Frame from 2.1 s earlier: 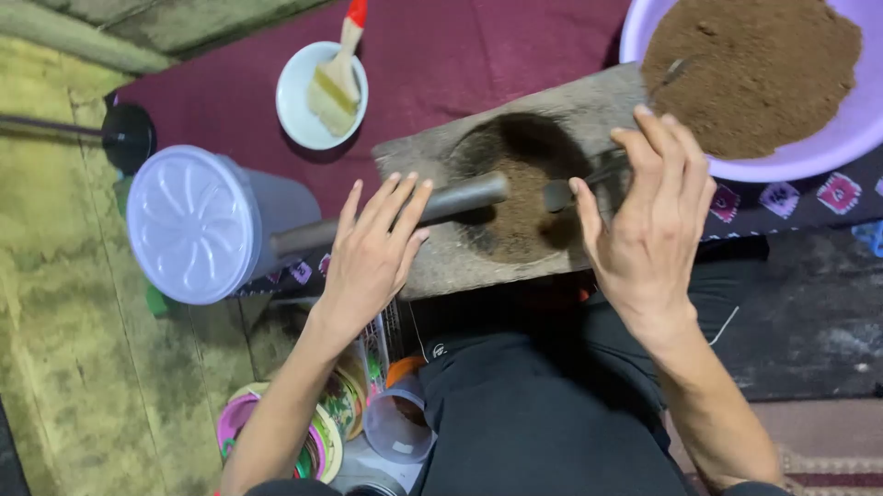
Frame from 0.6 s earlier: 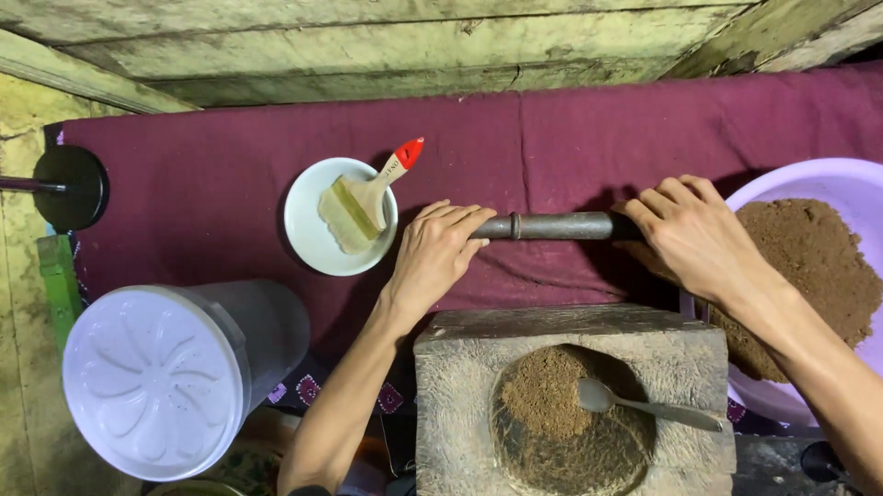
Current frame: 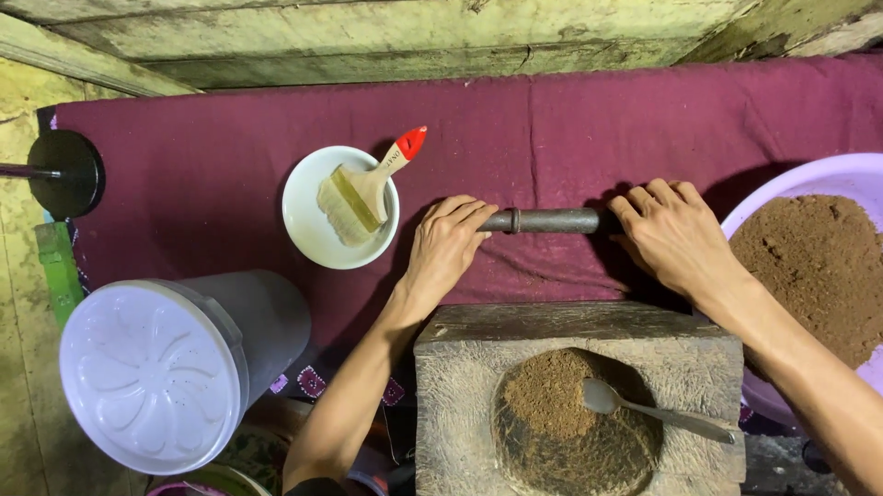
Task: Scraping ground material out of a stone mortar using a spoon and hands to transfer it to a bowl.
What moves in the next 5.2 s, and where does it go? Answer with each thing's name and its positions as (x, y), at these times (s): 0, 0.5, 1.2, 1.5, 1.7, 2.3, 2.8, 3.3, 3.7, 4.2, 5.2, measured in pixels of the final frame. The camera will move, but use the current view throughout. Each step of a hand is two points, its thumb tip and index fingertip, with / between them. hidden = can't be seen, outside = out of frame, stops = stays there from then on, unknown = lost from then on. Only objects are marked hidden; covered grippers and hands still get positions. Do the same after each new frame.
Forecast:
rectangular grey mortar: (579, 411) (579, 411) (585, 428) (578, 437) (577, 450) (555, 422) (590, 429) (571, 407) (568, 404) (570, 395) (570, 395)
purple plastic basin: (821, 287) (821, 287) (821, 287) (821, 287) (821, 287) (821, 287) (821, 287) (821, 287) (821, 287) (821, 287) (817, 380)
left hand: (478, 234)/(491, 205) (430, 267)/(435, 239) (455, 393)/(464, 336) (433, 406)/(431, 383) outside/(413, 440) outside outside/(447, 375) (496, 464)/(478, 341) (481, 432)/(454, 349) outside (797, 319)/(821, 289)
right hand: (634, 224)/(630, 196) (739, 309)/(744, 278) outside/(760, 446) outside/(750, 432) (829, 477)/(751, 368) (662, 266)/(586, 257) (707, 376)/(734, 294) (645, 434)/(675, 339) (666, 443)/(700, 364) outside outside/(829, 492)

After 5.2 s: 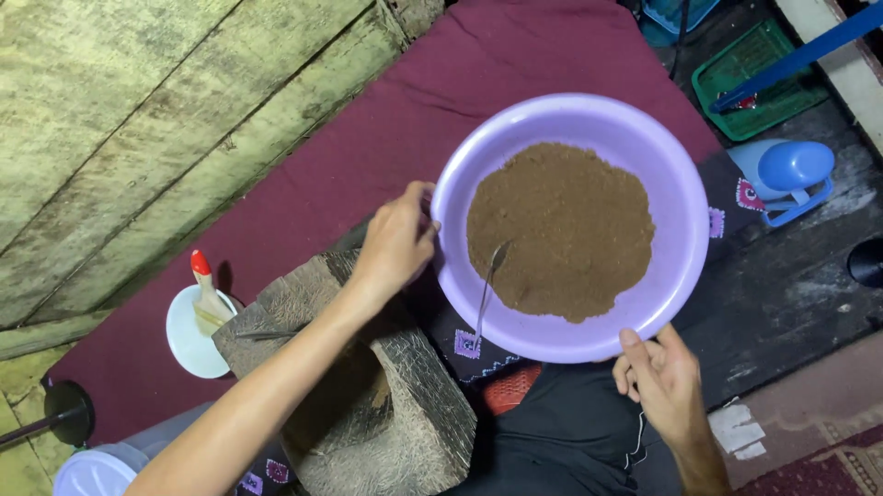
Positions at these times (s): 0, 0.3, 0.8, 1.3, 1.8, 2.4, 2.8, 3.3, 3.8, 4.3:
rectangular grey mortar: (352, 379) (352, 379) (352, 379) (328, 362) (329, 358) (351, 345) (370, 335) (369, 343) (360, 345) (372, 346)
purple plastic basin: (570, 229) (558, 232) (550, 211) (550, 211) (550, 211) (550, 211) (550, 211) (550, 211) (553, 215) (571, 207)
metal spoon: (487, 289) (487, 289) (477, 262) (564, 271) (590, 277) stops
left hand: (427, 229)/(433, 195) (424, 241)/(427, 175) (324, 367)/(287, 312) (291, 432)/(240, 392) (294, 440)/(238, 395) (317, 422)/(250, 383) (337, 420)/(254, 380) (356, 415)/(269, 375) (339, 424)/(265, 376) (354, 411)/(273, 373)
right hand: (627, 342)/(621, 317) (615, 336)/(640, 338) (483, 313)/(461, 299) (553, 298)/(557, 289) (495, 351)/(530, 341) (405, 419)/(397, 376) (446, 386)/(436, 349) (563, 376)/(563, 375) (557, 333)/(548, 328) (576, 329)/(571, 313)

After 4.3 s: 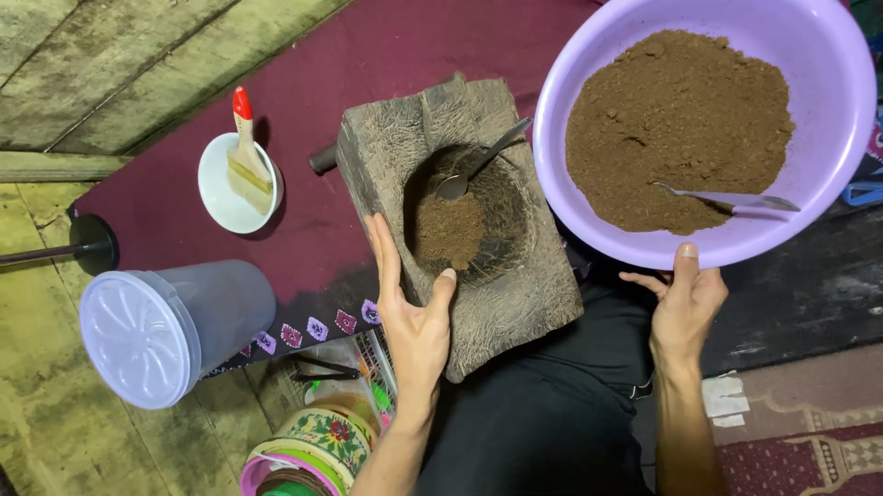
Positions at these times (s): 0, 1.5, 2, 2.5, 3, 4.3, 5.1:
rectangular grey mortar: (464, 220) (451, 193) (458, 202) (466, 204) (481, 195) (467, 207) (465, 214)
metal spoon: (483, 161) (486, 183) (508, 155) (506, 249) (481, 229) (491, 195) (497, 172)
left hand: (452, 274)/(374, 214) (385, 169)/(406, 107) (397, 178)/(412, 115) (393, 174)/(420, 117) (411, 171)/(420, 109) (411, 176)/(408, 113) (407, 187)/(392, 114)
right hand: (689, 247)/(680, 234) (549, 177)/(511, 164) (556, 161)/(528, 146) (575, 277)/(527, 239) (511, 251)/(499, 215) (536, 215)/(508, 180) (538, 167)/(510, 151)

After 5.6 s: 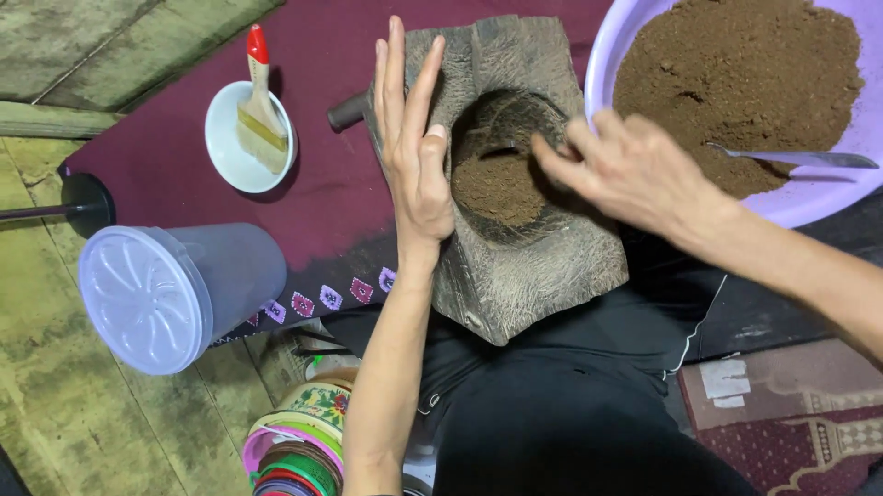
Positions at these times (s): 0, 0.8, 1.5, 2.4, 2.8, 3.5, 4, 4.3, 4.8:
rectangular grey mortar: (504, 174) (501, 175) (493, 176) (486, 165) (486, 165) (492, 172) (482, 172) (480, 176) (492, 166)
metal spoon: (531, 152) (557, 182) (553, 177) (817, 126) (837, 95) (553, 121) (535, 190) (547, 195) (594, 178)
left hand: (446, 138)/(440, 45) (452, 134)/(439, 47) (443, 141)/(425, 53) (620, 142)/(631, 84) (642, 148)/(630, 93) (440, 192)/(402, 124) (431, 192)/(407, 120) (422, 200)/(410, 133) (452, 251)/(458, 133)
right hand: (582, 139)/(541, 126) (578, 186)/(564, 177) (588, 180)/(572, 170) outside/(872, 122) outside/(881, 97) (607, 139)/(571, 104) (555, 196)/(548, 191) (581, 202)/(568, 189) (648, 193)/(626, 176)

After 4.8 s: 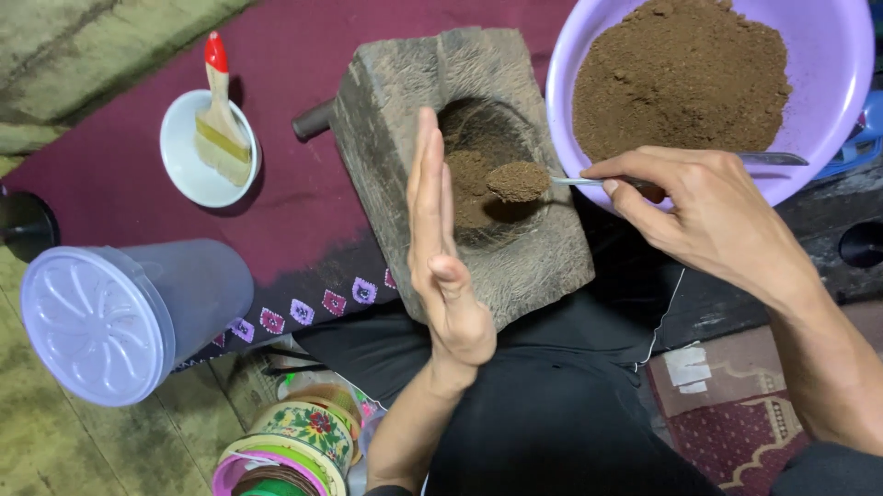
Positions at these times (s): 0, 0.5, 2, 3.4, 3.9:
metal spoon: (568, 180) (731, 91) (508, 189) (724, 102) (534, 139)
left hand: (440, 261)/(437, 140) (578, 201)/(578, 139) (395, 203)/(367, 136) (517, 204)/(526, 126) (412, 200)/(370, 132)
right hand: (621, 193)/(598, 177) (793, 135)/(774, 89) (538, 191)/(526, 181) (774, 136)/(761, 99) (576, 153)/(556, 128)

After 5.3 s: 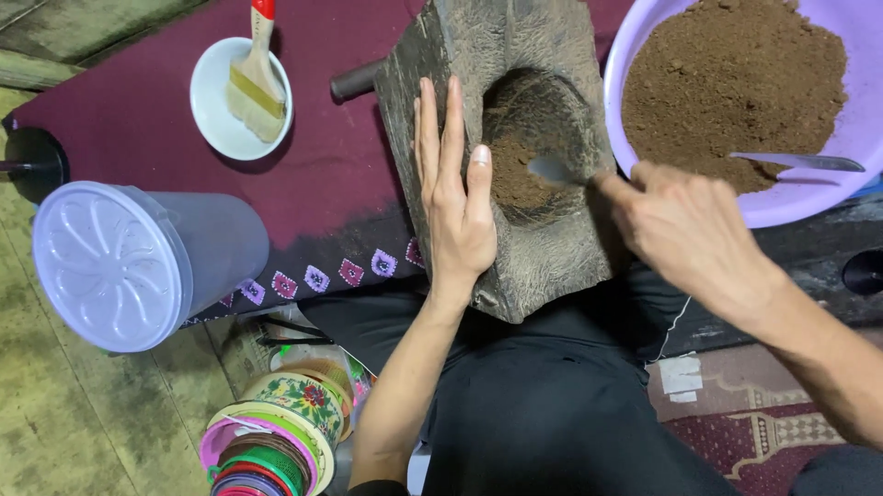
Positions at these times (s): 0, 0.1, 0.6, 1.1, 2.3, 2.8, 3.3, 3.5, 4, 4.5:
rectangular grey mortar: (513, 154) (513, 156) (511, 154) (516, 146) (516, 146) (509, 153) (502, 155) (502, 154) (505, 156) (558, 136)
metal spoon: (585, 179) (576, 196) (546, 179) (588, 172) (768, 135) (564, 108) (562, 119) (562, 165) (553, 178) (632, 171)
left hand: (483, 150)/(455, 88) (483, 150)/(457, 89) (480, 148)/(453, 83) (451, 238)/(456, 155) (527, 208)/(508, 108) (473, 176)/(437, 120) (474, 173)/(439, 117) (477, 175)/(440, 117) (480, 179)/(442, 120) (527, 276)/(494, 190)
right hand: (629, 185)/(606, 156) (611, 210)/(605, 196) (572, 186)/(562, 179) (629, 184)/(611, 167) (805, 178)/(794, 137) (614, 123)/(584, 97) (611, 135)/(578, 110) (605, 167)/(571, 149) (587, 186)/(568, 177) (677, 188)/(654, 169)

